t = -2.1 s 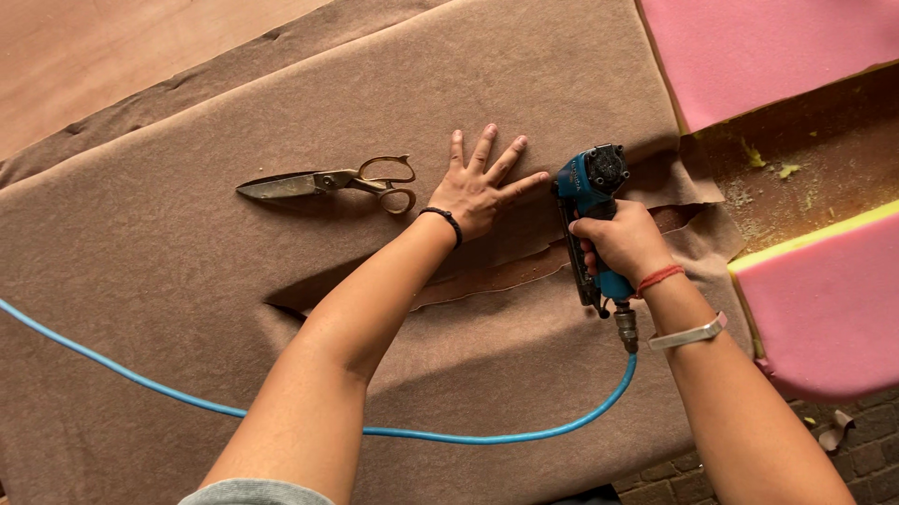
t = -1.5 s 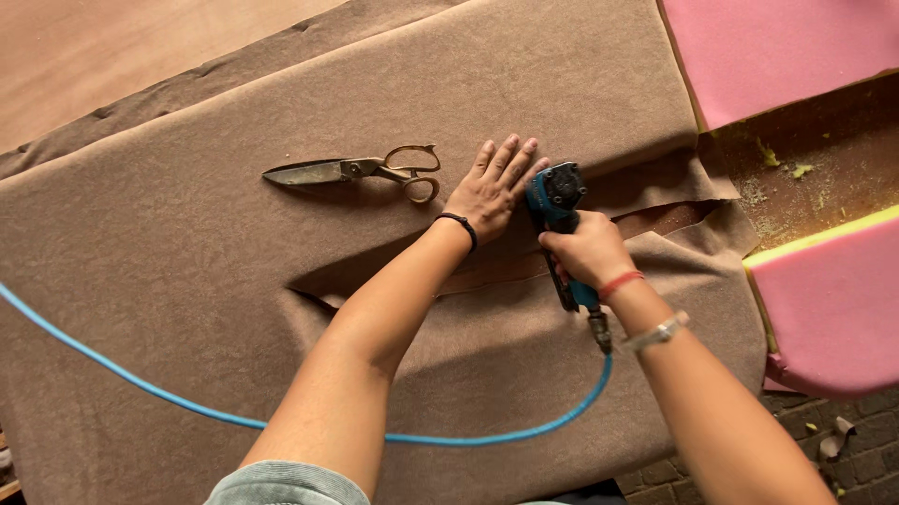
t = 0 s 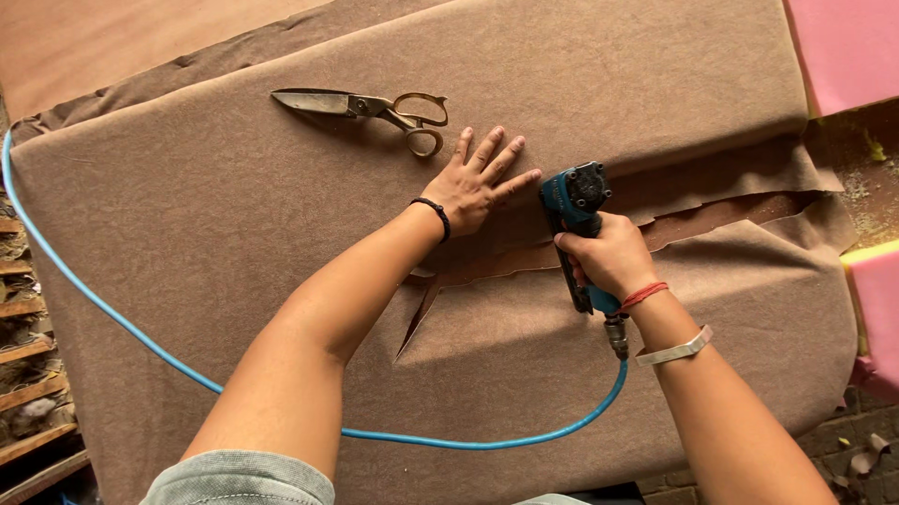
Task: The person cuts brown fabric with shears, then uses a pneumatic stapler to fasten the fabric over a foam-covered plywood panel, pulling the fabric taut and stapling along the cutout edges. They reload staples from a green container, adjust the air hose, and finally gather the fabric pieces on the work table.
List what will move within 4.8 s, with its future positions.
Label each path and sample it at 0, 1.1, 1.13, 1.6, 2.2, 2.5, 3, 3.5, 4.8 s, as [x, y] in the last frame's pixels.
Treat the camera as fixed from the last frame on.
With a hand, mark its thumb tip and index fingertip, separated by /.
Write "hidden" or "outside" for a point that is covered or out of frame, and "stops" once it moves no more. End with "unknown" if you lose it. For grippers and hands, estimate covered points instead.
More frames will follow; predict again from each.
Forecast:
blue pneumatic stapler: [580, 236] [496, 246] [496, 244] [470, 244] [430, 263] [424, 263] [495, 278] [539, 267] [415, 221]
blue air hose: [393, 438] [362, 450] [362, 446] [347, 452] [274, 474] [269, 472] [324, 477] [382, 481] [408, 396]
left hand: [487, 202]/[535, 173] [448, 209]/[476, 168] [442, 211]/[466, 169] [400, 219]/[419, 171] [389, 233]/[414, 178] [380, 238]/[402, 175] [373, 250]/[338, 216] [363, 244]/[326, 214] [371, 246]/[339, 212]
right hand: [558, 236]/[564, 239] [482, 249]/[492, 249] [482, 249]/[490, 250] [453, 250]/[462, 260] [418, 269]/[430, 276] [412, 269]/[424, 274] [477, 276]/[476, 271] [521, 279]/[516, 261] [421, 241]/[428, 226]

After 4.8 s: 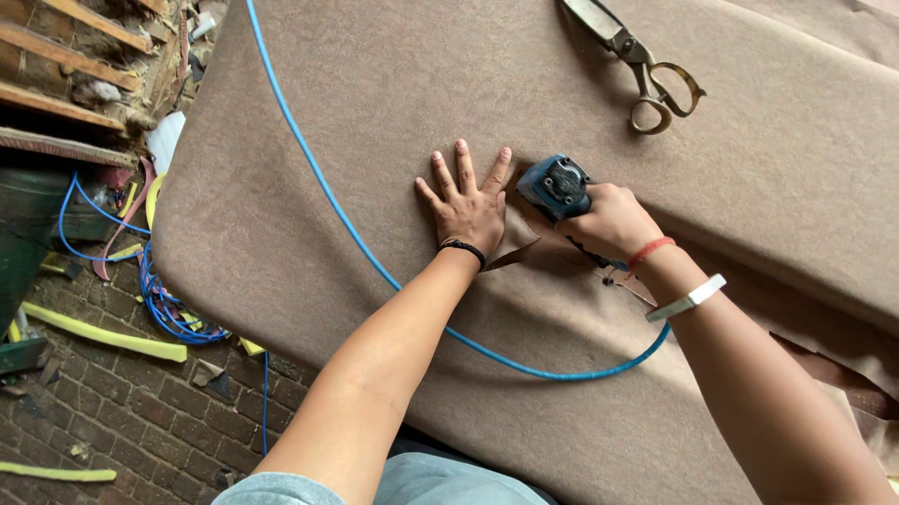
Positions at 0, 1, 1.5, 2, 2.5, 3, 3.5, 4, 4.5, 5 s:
blue pneumatic stapler: [569, 208] [578, 212] [530, 224] [517, 243] [591, 261] outside outside outside outside outside
blue air hose: [457, 337] [473, 330] [461, 335] [463, 334] [445, 356] [405, 364] [495, 418] [630, 476] [605, 460] outside
brown upholstery fabric: [548, 224] [548, 224] [548, 224] [548, 224] [548, 224] [548, 224] [548, 224] [555, 246] [581, 254] [578, 251]
left hand: [502, 196]/[505, 149] [496, 223]/[487, 173] [489, 249]/[478, 192] [480, 251]/[465, 193] [479, 269]/[462, 211] [517, 472]/[562, 459] outside [817, 431]/[823, 392] [811, 444]/[831, 451] [819, 446]/[820, 442]
right hand: [563, 228]/[573, 219] [569, 234]/[579, 238] [524, 246]/[541, 236] [523, 273]/[536, 262] [570, 293]/[583, 263] outside outside outside outside outside

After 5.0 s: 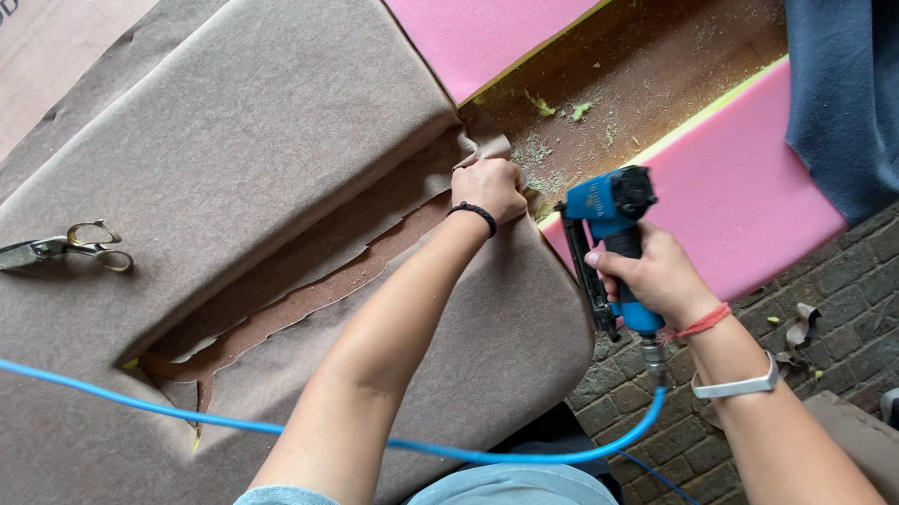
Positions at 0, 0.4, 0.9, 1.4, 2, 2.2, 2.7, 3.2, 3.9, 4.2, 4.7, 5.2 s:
blue pneumatic stapler: [611, 245] [572, 232] [594, 234] [697, 184] [554, 112] [445, 180] outside outside outside outside outside outside
blue air hose: [407, 445] [415, 469] [420, 466] [355, 361] [339, 404] outside outside outside outside outside outside outside
brown upholstery fabric: [267, 288] [268, 287] [264, 275] [247, 309] [197, 326] stops
left hand: [514, 200]/[517, 195] [525, 197]/[522, 194] [532, 205]/[524, 186] [507, 191]/[501, 173] [442, 295]/[420, 279] [349, 408]/[313, 401] outside outside outside outside outside outside
right hand: [587, 255]/[597, 250] [559, 254]/[576, 262] [575, 246]/[588, 253] [689, 173]/[679, 173] [564, 109]/[553, 115] [451, 169]/[415, 158] outside outside outside outside outside outside

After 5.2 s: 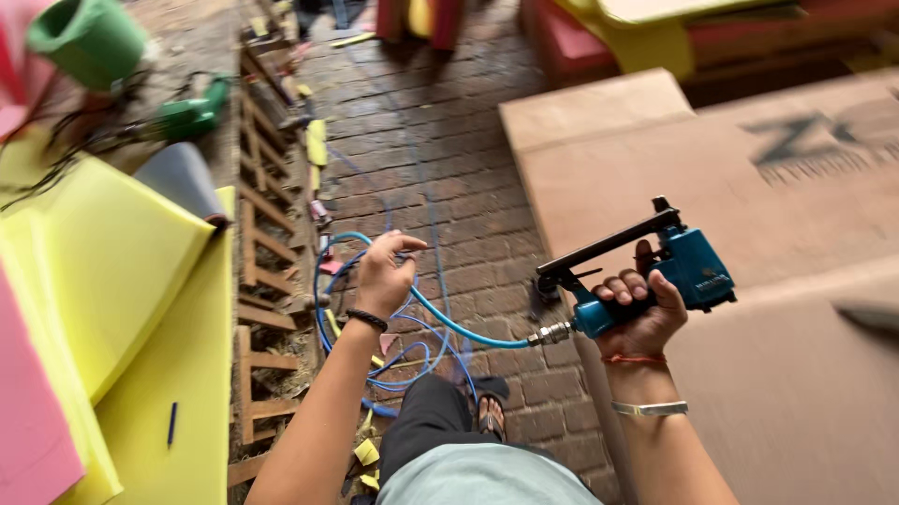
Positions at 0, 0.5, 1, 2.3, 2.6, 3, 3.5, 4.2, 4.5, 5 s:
blue pneumatic stapler: [643, 278] [436, 67] outside outside outside outside outside outside outside outside
blue air hose: [414, 295] [330, 217] [287, 102] [181, 18] [178, 11] [164, 11] [180, 13] outside [167, 4] outside
strip of staples: hidden hidden hidden hidden hidden hidden [112, 46] outside hidden hidden
left hand: [410, 260]/[420, 247] [337, 117]/[337, 101] [274, 19]/outside [96, 88]/[101, 91] [95, 95]/[103, 105] [87, 91]/[85, 97] [99, 53]/[105, 58] outside [101, 6]/[111, 17] outside
right hand: [657, 274]/[643, 246] [434, 60]/[425, 55] outside outside outside outside outside outside outside outside

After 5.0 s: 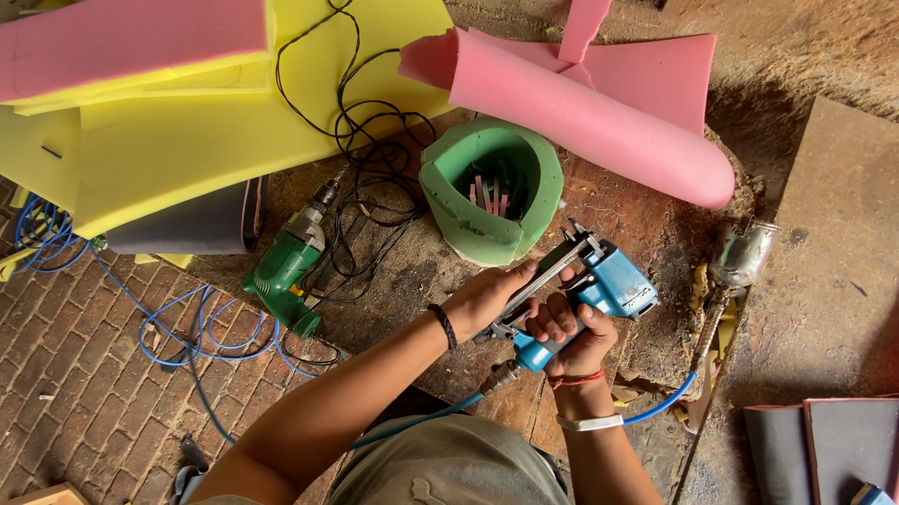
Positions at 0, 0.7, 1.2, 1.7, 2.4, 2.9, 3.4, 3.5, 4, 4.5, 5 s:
blue pneumatic stapler: [579, 297] [623, 330] [610, 323] [520, 313] [214, 368] outside outside outside outside outside outside
blue air hose: [407, 425] [448, 405] [410, 419] [336, 482] outside outside outside outside outside outside outside
strip of staples: hidden hidden [455, 241] [442, 299] [442, 299] hidden hidden hidden hidden hidden hidden
left hand: [527, 259]/[546, 292] [504, 168]/[494, 168] [457, 240]/[452, 230] [421, 333]/[419, 316] outside outside outside outside outside outside outside
right hand: [587, 307]/[564, 275] [634, 347]/[619, 311] [632, 335]/[614, 299] [555, 316]/[531, 289] [255, 335]/[231, 332] [8, 416]/outside outside outside outside outside outside

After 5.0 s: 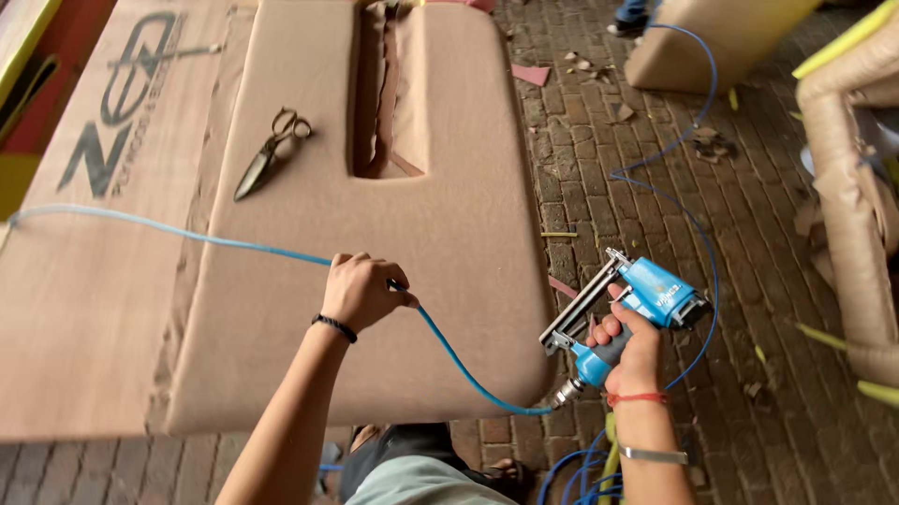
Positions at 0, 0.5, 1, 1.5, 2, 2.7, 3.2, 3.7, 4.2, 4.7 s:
blue pneumatic stapler: [625, 316] [625, 205] [571, 160] [501, 24] [366, 84] [315, 92] [315, 92] [321, 97] [344, 121] [350, 149]
blue air hose: [398, 286] [405, 240] [397, 237] outside [284, 5] [291, 30] [291, 30] [291, 30] [247, 71] [256, 126]
brown upholstery fabric: [372, 210] [372, 210] [372, 210] [372, 210] [372, 210] [372, 210] [359, 192] stops
left hand: [418, 303]/[400, 290] [451, 252]/[442, 267] [439, 252]/[436, 268] [408, 226]/[382, 224] [437, 149]/[404, 159] [403, 172]/[381, 184] [402, 179]/[382, 191] [395, 178]/[383, 185] stops
right hand: [618, 306]/[611, 290] [621, 208]/[613, 200] [568, 178]/[554, 165] [500, 46]/[487, 47] [370, 89]/[373, 118] [361, 162]/[346, 176] [372, 202]/[365, 203] [338, 95]/[317, 101] [341, 117]/[350, 135] [344, 143]/[348, 150]

